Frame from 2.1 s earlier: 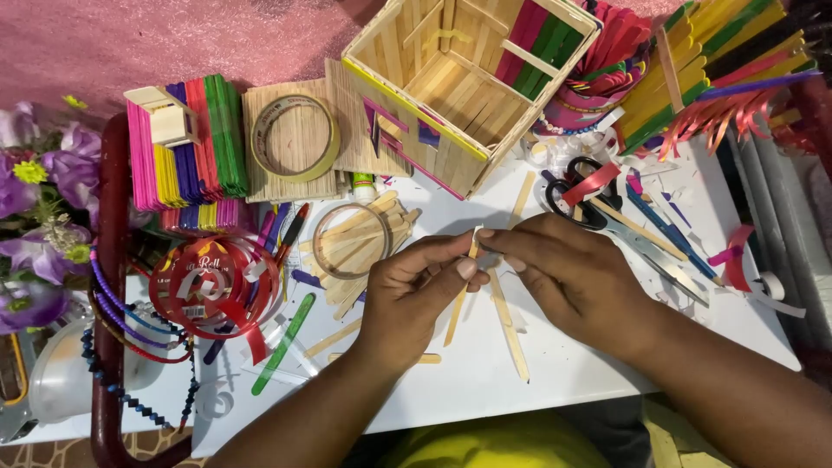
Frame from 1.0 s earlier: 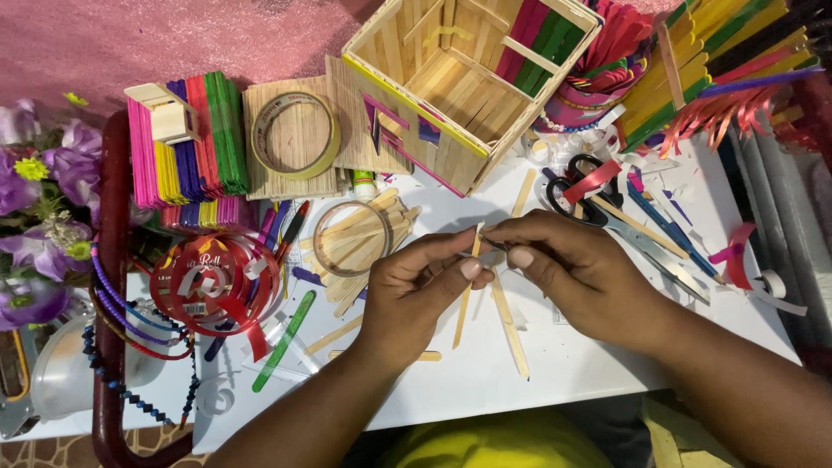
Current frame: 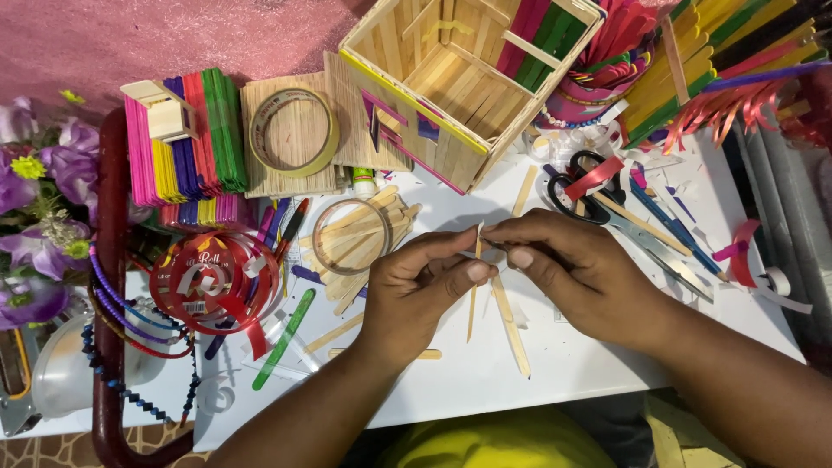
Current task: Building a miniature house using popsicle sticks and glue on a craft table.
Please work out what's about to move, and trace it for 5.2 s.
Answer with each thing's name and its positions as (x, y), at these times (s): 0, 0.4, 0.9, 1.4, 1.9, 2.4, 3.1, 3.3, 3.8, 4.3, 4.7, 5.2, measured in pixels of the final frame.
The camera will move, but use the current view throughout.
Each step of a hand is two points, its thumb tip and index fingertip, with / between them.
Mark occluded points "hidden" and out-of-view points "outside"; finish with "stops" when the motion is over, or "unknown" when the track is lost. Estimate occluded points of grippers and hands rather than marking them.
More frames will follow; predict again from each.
popsicle stick house: (469, 81) (469, 81) (469, 81) (469, 81) (469, 81) (469, 81) (486, 165) (498, 227) (481, 231) stops
plain popsicle stick: (474, 286) (477, 287) (477, 286) (472, 282) (460, 273) (384, 253) (221, 249) (239, 258) (326, 261) (376, 271) (386, 287) (448, 287)
plain popsicle stick: (511, 324) (511, 324) (511, 324) (511, 324) (511, 324) (511, 324) (511, 324) (511, 324) (511, 324) (515, 311) (584, 345) (705, 280)
black and yellow utility knife: (494, 254) (493, 254) (492, 255) (495, 255) (622, 223) (632, 285) stops
left hand: (482, 272)/(479, 235) (485, 273)/(477, 236) (485, 272)/(479, 236) (485, 268)/(480, 237) (466, 266)/(465, 251) (372, 249)/(356, 244) (206, 252)/(180, 242) (205, 251)/(177, 244) (294, 244)/(270, 235) (358, 256)/(329, 255) (374, 276)/(346, 268) (443, 298)/(431, 274)
right hand: (521, 246)/(487, 229) (516, 256)/(486, 233) (522, 250)/(486, 230) (527, 241)/(495, 223) (560, 229)/(557, 223) (553, 209)/(558, 184) (597, 224)/(579, 206) (625, 277)/(603, 261) (599, 298)/(586, 238) (533, 343)/(552, 331) (630, 371)/(648, 383) (700, 333)/(685, 319)

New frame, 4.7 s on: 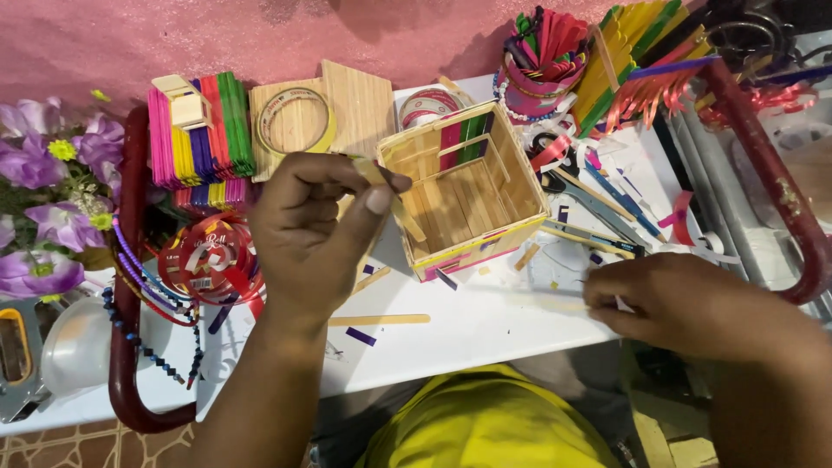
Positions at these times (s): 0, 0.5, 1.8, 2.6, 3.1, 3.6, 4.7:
plain popsicle stick: (391, 200) (439, 204) (469, 204) (451, 179) (402, 93) (403, 66) (403, 60)
plain popsicle stick: (559, 302) (637, 203) (505, 209) (521, 192) (515, 96) (511, 106) (513, 110)
left hand: (382, 191)/(360, 185) (436, 213)/(426, 193) (469, 217)/(480, 189) (453, 197)/(457, 162) (409, 82)/(411, 65) (409, 76)/(411, 57) (406, 66)/(408, 61)
right hand: (599, 317)/(615, 326) (637, 241)/(625, 232) (540, 221)/(521, 218) (545, 211)/(537, 203) (516, 126)/(521, 127) (518, 140)/(522, 138) (519, 141)/(522, 142)

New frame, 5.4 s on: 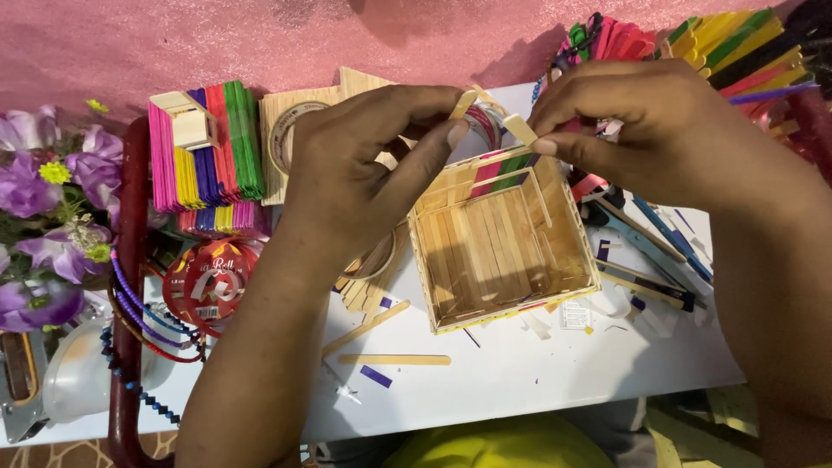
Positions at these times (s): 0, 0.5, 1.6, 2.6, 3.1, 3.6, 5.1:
plain popsicle stick: (459, 110) (469, 109) (486, 108) hidden hidden hidden (459, 130)
plain popsicle stick: (523, 133) (518, 124) (514, 117) (524, 120) (519, 119) (519, 121) (519, 112)
left hand: (459, 128)/(463, 104) (470, 129)/(485, 80) (495, 115)/(519, 69) (514, 97)/(529, 78) (499, 99)/(511, 6) (490, 104)/(533, 7) (428, 181)/(423, 175)

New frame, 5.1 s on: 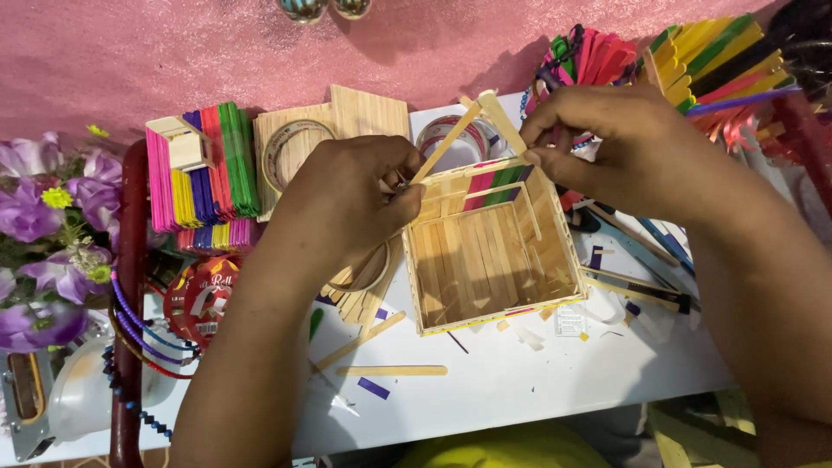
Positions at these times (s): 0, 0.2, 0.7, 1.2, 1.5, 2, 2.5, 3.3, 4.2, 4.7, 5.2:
popsicle stick house: (491, 243) (491, 243) (487, 236) (485, 236) (485, 236) (482, 242) (480, 245) (545, 113) (472, 115) (475, 122) (479, 130)
plain popsicle stick: (445, 144) (446, 144) (446, 130) (447, 130) (459, 116) (434, 152) (401, 145) (354, 340) (450, 342) stops
plain popsicle stick: (503, 125) (507, 126) (507, 117) (508, 116) (508, 118) (520, 123) (511, 116) (435, 337) (511, 344) (514, 335) (509, 331)
left hand: (417, 195)/(411, 189) (418, 193)/(417, 185) (420, 179)/(419, 173) (417, 181)/(419, 174) (494, 126)/(491, 78) (486, 69)/(483, 79) (402, 32)/(394, 41) (326, 277)/(313, 265) (452, 296)/(456, 295) (451, 293)/(462, 287) (452, 294)/(462, 285)
right hand: (540, 164)/(534, 150) (530, 177)/(529, 156) (537, 162)/(550, 162) (535, 166)/(548, 164) (533, 164)/(548, 162) (530, 174)/(543, 164) (528, 179)/(521, 167) (655, 0)/outside (525, 7)/(507, 15) unknown

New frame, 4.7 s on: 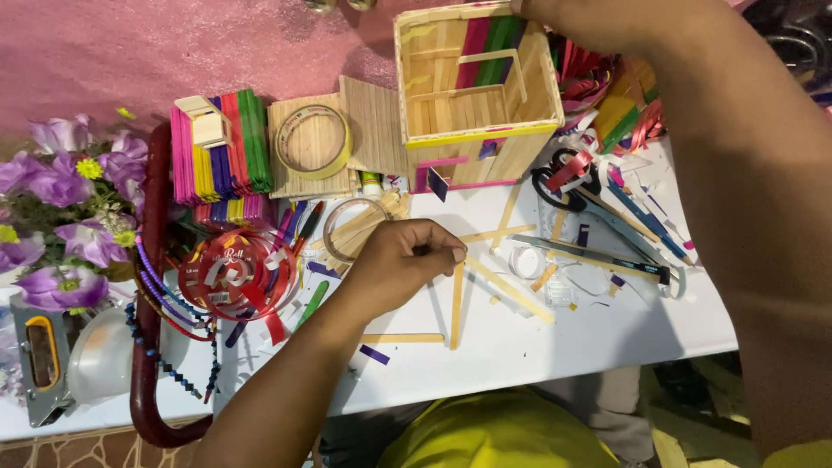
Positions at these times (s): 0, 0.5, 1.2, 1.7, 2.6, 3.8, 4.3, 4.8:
plain popsicle stick: (456, 304) (463, 307) (462, 287) (452, 272) (444, 289) stops
plain popsicle stick: (510, 289) (506, 288) (496, 264) (491, 254) stops
plain popsicle stick: (494, 234) (494, 234) (482, 236) (483, 214) (453, 234) (372, 218) (363, 228) (431, 275)
thin white tape roll: (358, 230) (358, 230) (358, 230) (358, 230) (358, 230) hidden (360, 258) (448, 252)
left hand: (452, 258)/(462, 253) (453, 261)/(462, 253) (446, 236)/(456, 225) (449, 246)/(451, 215) (426, 244)/(427, 247) (376, 246)/(351, 243) (385, 277)/(331, 280) (472, 279)/(420, 297)

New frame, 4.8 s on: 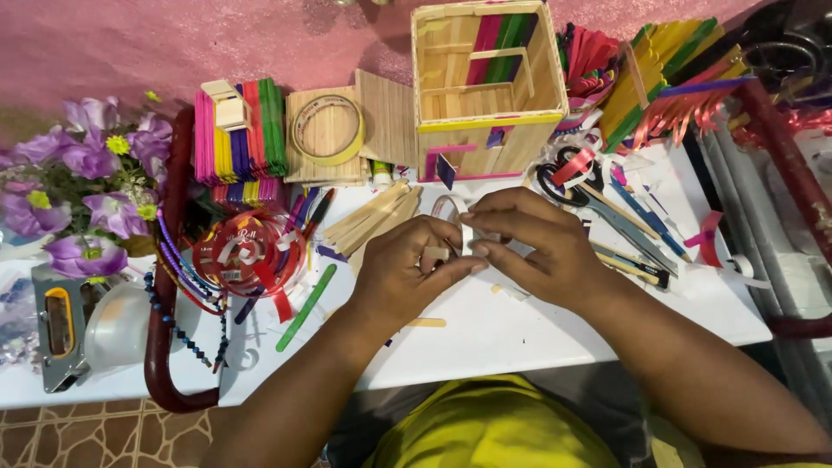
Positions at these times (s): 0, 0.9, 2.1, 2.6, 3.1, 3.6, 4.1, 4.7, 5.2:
plain popsicle stick: (435, 252) (449, 221) (431, 215) (393, 224) (405, 224) (479, 235) (472, 221) (454, 214) (438, 225)
thin white tape roll: (452, 230) (449, 240) (445, 252) (407, 253) (365, 238) (364, 237) (364, 237) (364, 237) hidden
small piece of white tape: hidden hidden hidden (474, 275) (491, 241) (500, 229) (500, 214) (492, 225) (488, 225)
left hand: (474, 258)/(423, 274) (458, 250)/(433, 265) (456, 257)/(429, 263) (401, 256)/(375, 258) (410, 245)/(369, 256) (449, 243)/(469, 235) (450, 238)/(480, 207) (445, 225)/(454, 208) (420, 225)/(408, 208)
right hand: (480, 243)/(467, 221) (480, 245)/(476, 244) (475, 256)/(472, 259) (481, 272)/(472, 270) (502, 245)/(499, 232) (509, 230)/(510, 223) (511, 220)/(511, 201) (503, 228)/(508, 212) (501, 240)/(497, 240)

